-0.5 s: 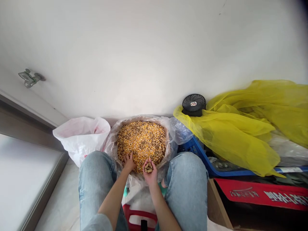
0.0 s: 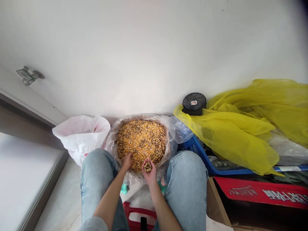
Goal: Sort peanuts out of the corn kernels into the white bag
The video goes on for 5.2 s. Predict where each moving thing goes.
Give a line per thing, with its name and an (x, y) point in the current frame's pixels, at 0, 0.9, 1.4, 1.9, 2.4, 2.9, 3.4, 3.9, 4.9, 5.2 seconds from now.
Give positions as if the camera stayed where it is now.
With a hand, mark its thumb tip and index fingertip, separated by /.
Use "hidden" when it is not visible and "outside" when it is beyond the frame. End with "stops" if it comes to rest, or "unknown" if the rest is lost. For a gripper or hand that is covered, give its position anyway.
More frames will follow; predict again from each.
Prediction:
left hand: (131, 160)/(133, 156) (134, 155)/(136, 151) (143, 164)/(144, 159) (142, 164)/(143, 158) (132, 166)/(134, 158) (136, 157)/(136, 157) (146, 165)/(147, 162) (141, 161)/(141, 159) (139, 161)/(139, 159) (144, 166)/(147, 163)

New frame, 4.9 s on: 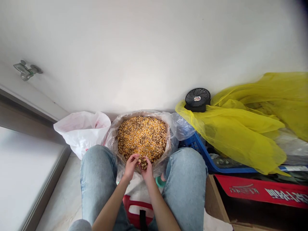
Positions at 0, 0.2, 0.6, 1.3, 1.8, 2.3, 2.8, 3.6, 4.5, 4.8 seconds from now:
left hand: (138, 158)/(138, 155) (144, 162)/(146, 159) (147, 166)/(152, 162) (129, 147)/(123, 143) (128, 152)/(123, 145) (128, 153)/(126, 149) (132, 158)/(129, 153) (129, 161)/(130, 154) (130, 159)/(133, 156) (130, 158)/(133, 157)

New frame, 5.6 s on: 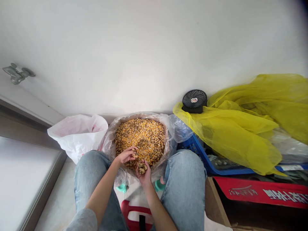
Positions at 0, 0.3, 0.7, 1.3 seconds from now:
few peanuts in shells: (134, 154) (135, 154) (133, 153) (125, 141)
left hand: (136, 153)/(137, 149) (135, 152)/(136, 148) (133, 151)/(136, 146) (124, 142)/(125, 135)

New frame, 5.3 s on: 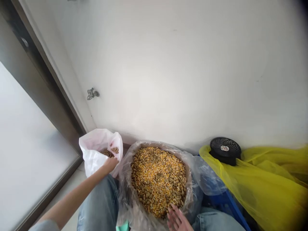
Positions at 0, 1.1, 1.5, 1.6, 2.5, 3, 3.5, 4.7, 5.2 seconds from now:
left hand: (115, 163)/(117, 164) (128, 176)/(130, 170) (146, 185)/(143, 176) (144, 178)/(140, 170) (149, 163)/(145, 159) (149, 183)/(151, 178) (147, 197)/(150, 188) (153, 199)/(153, 196) (150, 200)/(152, 192)

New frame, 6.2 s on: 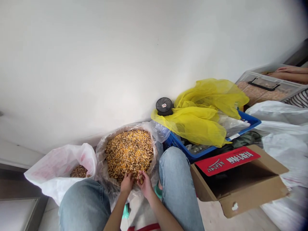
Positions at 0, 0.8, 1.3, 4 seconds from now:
handful of peanuts: (141, 179) (142, 178) (142, 177) (145, 188)
right hand: (143, 171)/(141, 171) (144, 171)/(142, 171) (143, 171)/(142, 169) (148, 179)/(146, 176)

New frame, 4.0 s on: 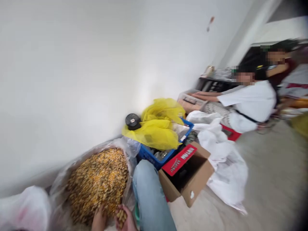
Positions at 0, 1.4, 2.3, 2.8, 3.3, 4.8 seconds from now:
handful of peanuts: (121, 217) (119, 210) (118, 212) (118, 210) (119, 213) (118, 214)

